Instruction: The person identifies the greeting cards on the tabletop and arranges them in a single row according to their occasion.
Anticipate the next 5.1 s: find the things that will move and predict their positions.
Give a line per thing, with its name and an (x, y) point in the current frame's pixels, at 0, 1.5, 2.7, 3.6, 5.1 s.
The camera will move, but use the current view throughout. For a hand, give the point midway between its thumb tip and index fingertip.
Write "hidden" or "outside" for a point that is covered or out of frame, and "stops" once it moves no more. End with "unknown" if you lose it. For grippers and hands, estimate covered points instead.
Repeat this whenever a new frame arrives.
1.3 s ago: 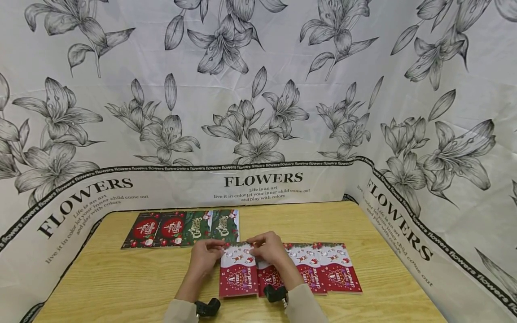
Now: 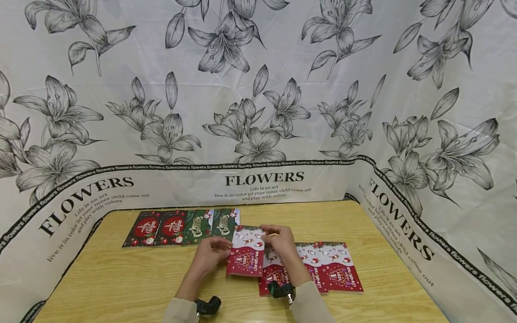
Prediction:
red and white Christmas card: (246, 250) (236, 235) (235, 235) (240, 235) (250, 224)
left hand: (239, 248) (231, 242) (229, 241) (234, 241) (248, 227)
right hand: (269, 230) (259, 235) (257, 240) (262, 240) (271, 227)

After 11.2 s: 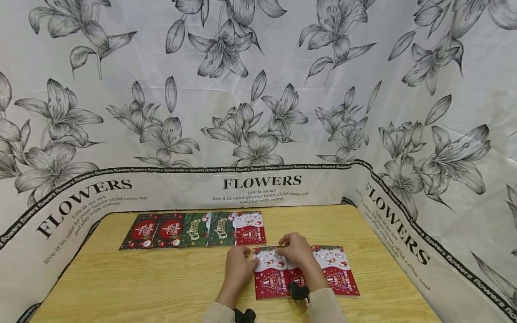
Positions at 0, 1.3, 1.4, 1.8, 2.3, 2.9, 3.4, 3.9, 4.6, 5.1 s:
red and white Christmas card: (271, 272) (272, 273) (272, 273) (270, 274) (266, 273) (264, 265) (266, 261) (272, 250) (270, 244) (262, 237)
left hand: (263, 256) (266, 254) (265, 254) (263, 252) (260, 251) (256, 246) (259, 244) (266, 253) (265, 253) (258, 247)
right hand: (286, 247) (284, 252) (283, 252) (282, 253) (284, 251) (278, 247) (280, 243) (290, 234) (290, 234) (284, 238)

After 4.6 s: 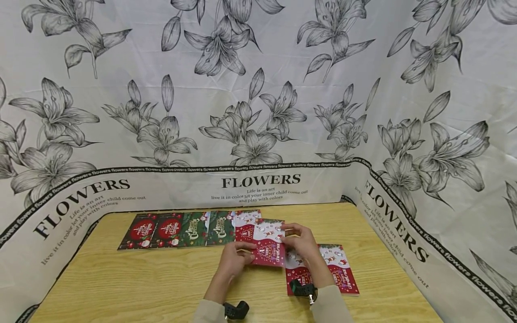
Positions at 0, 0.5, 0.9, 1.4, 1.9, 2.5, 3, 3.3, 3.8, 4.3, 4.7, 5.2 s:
red and white Christmas card: (269, 243) (261, 236) (258, 235) (257, 234) (257, 235) (259, 236) (267, 233) (271, 227) stops
left hand: (264, 252) (257, 246) (254, 245) (254, 244) (255, 245) (257, 244) (261, 240) (266, 234) (269, 231) (272, 234) stops
right hand: (289, 233) (283, 237) (279, 239) (278, 240) (279, 241) (282, 242) (288, 239) (292, 233) stops

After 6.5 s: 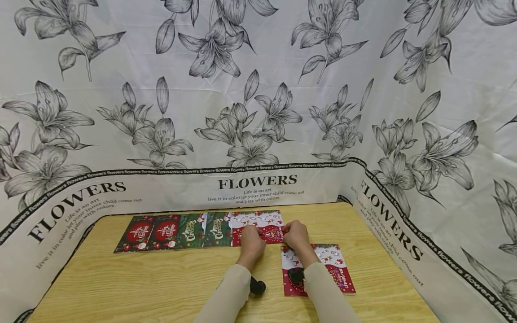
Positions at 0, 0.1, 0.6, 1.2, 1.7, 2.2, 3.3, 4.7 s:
left hand: (269, 238) (269, 238) (270, 239) (272, 240) (279, 238) (289, 246) (294, 255) (287, 254)
right hand: (292, 235) (292, 234) (291, 235) (290, 233) (295, 229) (308, 237) (314, 248) (308, 243)

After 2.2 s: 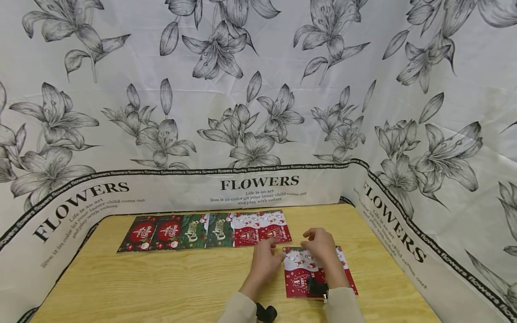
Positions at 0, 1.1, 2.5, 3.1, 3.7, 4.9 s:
red and white Christmas card: (301, 271) (302, 271) (296, 272) (288, 264) (288, 259) (289, 239)
left hand: (291, 247) (296, 256) (289, 255) (280, 248) stops
right hand: (310, 238) (316, 249) (310, 245) (303, 243) (303, 238) (311, 231)

